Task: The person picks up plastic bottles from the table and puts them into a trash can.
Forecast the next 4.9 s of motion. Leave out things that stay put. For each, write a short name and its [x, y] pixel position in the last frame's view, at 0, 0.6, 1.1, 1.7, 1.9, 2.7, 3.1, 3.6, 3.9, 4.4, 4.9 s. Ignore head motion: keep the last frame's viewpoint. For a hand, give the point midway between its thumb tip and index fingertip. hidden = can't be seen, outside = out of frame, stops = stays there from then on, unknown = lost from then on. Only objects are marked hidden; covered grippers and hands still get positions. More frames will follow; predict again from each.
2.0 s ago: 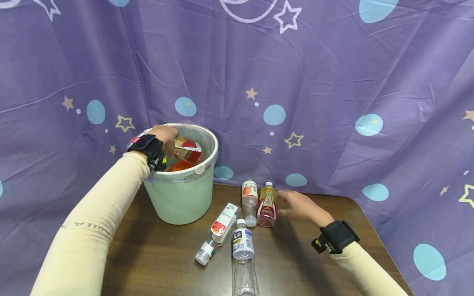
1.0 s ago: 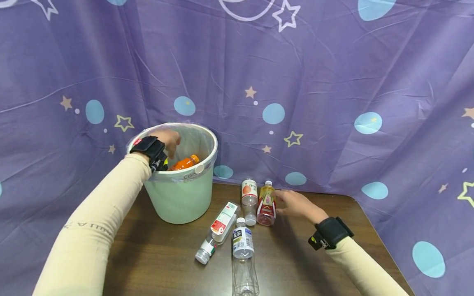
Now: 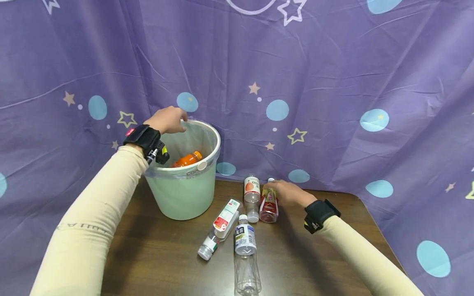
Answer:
red and gold label bottle: [270, 203] [269, 205] [269, 205] [271, 209] [275, 211] [282, 214] [286, 208] [281, 190] [269, 187] [260, 190] [258, 192]
left hand: [188, 125] [194, 117] [212, 133] [227, 144] [233, 149] [249, 179] [248, 184] [257, 181] [264, 184] [267, 189] [264, 190]
right hand: [275, 197] [273, 198] [273, 199] [281, 207] [285, 211] [292, 218] [295, 212] [292, 194] [281, 190] [267, 193] [262, 195]

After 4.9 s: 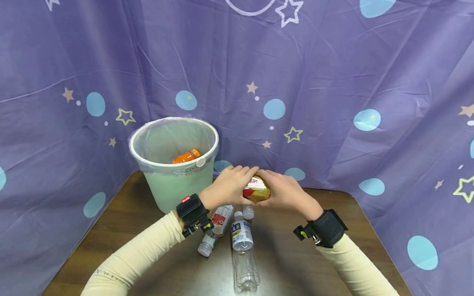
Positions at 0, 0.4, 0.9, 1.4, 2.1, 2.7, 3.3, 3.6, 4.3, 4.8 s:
red and gold label bottle: [256, 188] [249, 185] [239, 175] [223, 132] [186, 125] [183, 138] [185, 148] [185, 152] [184, 158] [180, 156]
left hand: [261, 187] [248, 188] [235, 177] [218, 138] [184, 126] [178, 141] [176, 151] [176, 155] [184, 155] [187, 145]
right hand: [259, 191] [265, 191] [275, 196] [276, 204] [279, 214] [281, 220] [280, 223] [279, 224] [270, 227] [259, 235]

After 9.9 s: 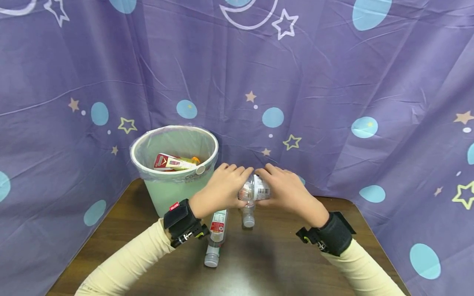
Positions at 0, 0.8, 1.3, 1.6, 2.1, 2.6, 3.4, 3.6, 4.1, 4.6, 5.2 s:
clear bottle with blue and white label: [247, 189] [236, 185] [213, 158] [196, 129] [182, 125] [181, 135] [179, 141] [179, 142] [180, 143] [180, 145] [181, 147]
left hand: [253, 186] [238, 187] [214, 162] [198, 136] [180, 130] [179, 135] [179, 136] [180, 137] [181, 141] [179, 143] [177, 149]
right hand: [261, 191] [262, 190] [278, 187] [279, 193] [281, 201] [284, 209] [283, 216] [283, 217] [281, 218] [281, 220] [273, 218]

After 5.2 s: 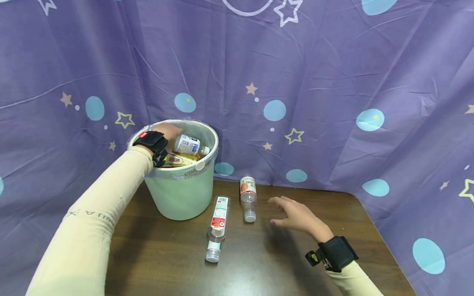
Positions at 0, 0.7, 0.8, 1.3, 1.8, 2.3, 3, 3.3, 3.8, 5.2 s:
clear bottle with grapefruit label: [248, 197] [248, 197] [248, 197] [248, 197] [252, 196] [259, 196] [283, 192] [291, 186] [288, 174] [250, 187]
left hand: [176, 144] [177, 145] [177, 146] [187, 132] [192, 120] [198, 116] [212, 129] [221, 140] [241, 155] [259, 186]
right hand: [275, 214] [257, 201] [255, 201] [254, 206] [259, 206] [270, 204] [300, 201] [309, 196] [310, 186] [272, 195]

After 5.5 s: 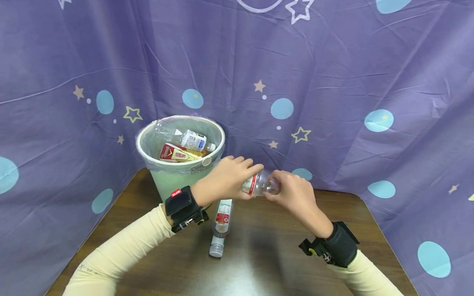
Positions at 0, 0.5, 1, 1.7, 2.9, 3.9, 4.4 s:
clear bottle with grapefruit label: [255, 183] [242, 166] [215, 131] [185, 127] [192, 137] [195, 144] [194, 146]
left hand: [262, 182] [245, 163] [220, 133] [189, 131] [189, 143] [191, 149] [188, 150]
right hand: [275, 191] [278, 170] [268, 173] [254, 182] [242, 202] [228, 209] [227, 210]

